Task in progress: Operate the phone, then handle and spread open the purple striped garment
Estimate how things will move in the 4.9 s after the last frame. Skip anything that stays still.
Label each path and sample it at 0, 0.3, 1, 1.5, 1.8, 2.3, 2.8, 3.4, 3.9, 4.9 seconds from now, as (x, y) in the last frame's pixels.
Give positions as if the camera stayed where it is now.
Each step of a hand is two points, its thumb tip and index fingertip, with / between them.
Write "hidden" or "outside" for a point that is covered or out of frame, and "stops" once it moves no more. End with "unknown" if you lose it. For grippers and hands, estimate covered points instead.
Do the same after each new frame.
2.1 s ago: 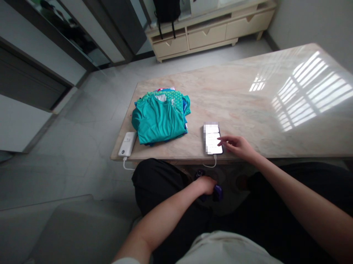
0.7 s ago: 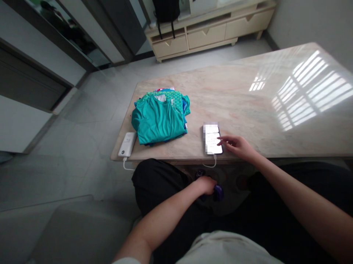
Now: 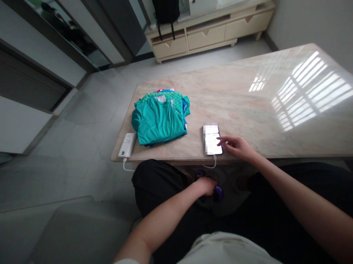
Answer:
purple and red striped garment: (218, 193) (218, 193) (218, 193) (224, 196) (220, 209) (227, 202) (222, 198) (218, 199) (220, 198) (228, 215)
left hand: (213, 193)/(215, 188) (213, 193)/(215, 188) (213, 193)/(215, 188) (224, 207)/(226, 191) (214, 214)/(213, 193) (207, 204)/(208, 202) (215, 203)/(214, 206) (211, 209)/(210, 203) (205, 213)/(210, 200) (213, 245)/(215, 221)
right hand: (223, 145)/(216, 139) (222, 145)/(216, 140) (222, 145)/(216, 139) (211, 181)/(208, 181) (215, 211)/(205, 200) (233, 203)/(216, 197) (222, 199)/(219, 194) (225, 193)/(224, 189) (235, 189)/(232, 185) (256, 201)/(248, 194)

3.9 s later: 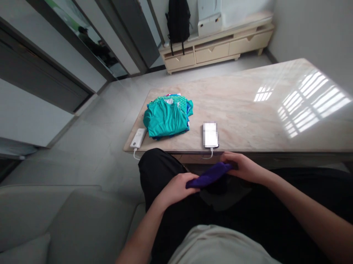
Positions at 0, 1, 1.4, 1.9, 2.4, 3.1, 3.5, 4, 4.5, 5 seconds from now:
purple and red striped garment: (211, 178) (217, 191) (224, 186) (219, 181) (215, 177) (217, 187) (219, 186) (220, 186) (221, 183) (218, 184)
left hand: (199, 189)/(203, 180) (200, 204)/(204, 189) (192, 186)/(199, 184) (183, 169)/(188, 169) (186, 175)/(186, 167) (221, 183)/(216, 180) (216, 182)/(218, 184) (217, 187)/(220, 187) (216, 189)/(220, 188) (213, 185)/(214, 186)
right hand: (225, 170)/(222, 168) (243, 184)/(237, 179) (261, 176)/(260, 173) (257, 172)/(256, 165) (257, 172)/(257, 166) (215, 187)/(221, 185) (218, 183)/(221, 183) (222, 181)/(222, 182) (223, 180)/(224, 183) (225, 182)/(225, 180)

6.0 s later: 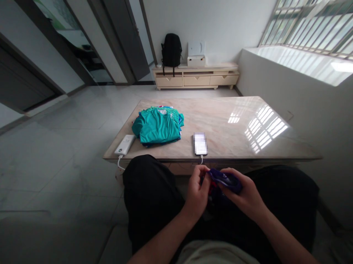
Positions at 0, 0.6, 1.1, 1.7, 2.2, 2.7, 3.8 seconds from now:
purple and red striped garment: (220, 185) (219, 189) (217, 190) (224, 185) (233, 183) (226, 183) (239, 187)
left hand: (210, 172)/(210, 173) (214, 179)/(213, 177) (217, 183)/(215, 181) (207, 177)/(211, 178) (212, 190)/(213, 181) (195, 175)/(202, 175) (179, 187)/(186, 187)
right hand: (220, 186)/(218, 176) (223, 183)/(215, 178) (221, 183)/(221, 183) (235, 177)/(231, 176) (252, 170)/(250, 167) (248, 175)/(245, 173) (287, 157)/(285, 156)

